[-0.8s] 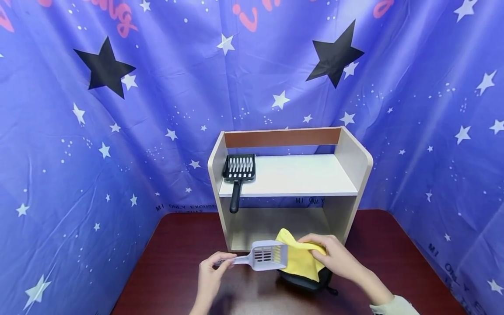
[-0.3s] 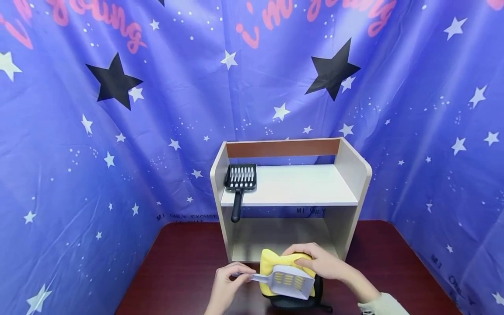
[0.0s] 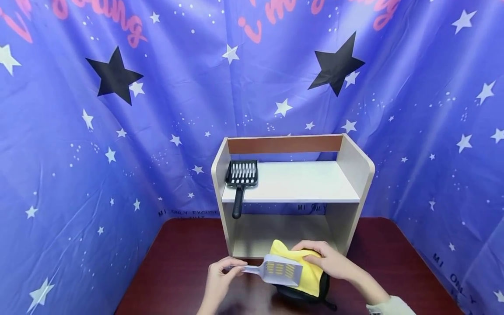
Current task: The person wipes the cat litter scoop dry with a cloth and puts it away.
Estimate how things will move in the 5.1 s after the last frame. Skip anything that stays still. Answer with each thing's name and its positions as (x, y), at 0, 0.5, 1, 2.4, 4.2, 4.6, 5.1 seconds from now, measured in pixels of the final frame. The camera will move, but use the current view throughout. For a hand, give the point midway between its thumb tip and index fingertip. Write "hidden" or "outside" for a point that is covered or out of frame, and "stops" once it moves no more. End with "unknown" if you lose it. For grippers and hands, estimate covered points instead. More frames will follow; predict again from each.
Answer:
light gray litter scoop: (277, 270) (263, 254) (269, 245) (271, 245) (268, 241) (271, 227) (278, 183)
yellow and black cloth: (301, 273) (308, 270) (299, 262) hidden (291, 272) (305, 284) (319, 289)
left hand: (248, 266) (240, 261) (252, 267) (276, 277) (273, 270) (273, 257) (283, 206)
right hand: (301, 258) (313, 258) (306, 252) unknown

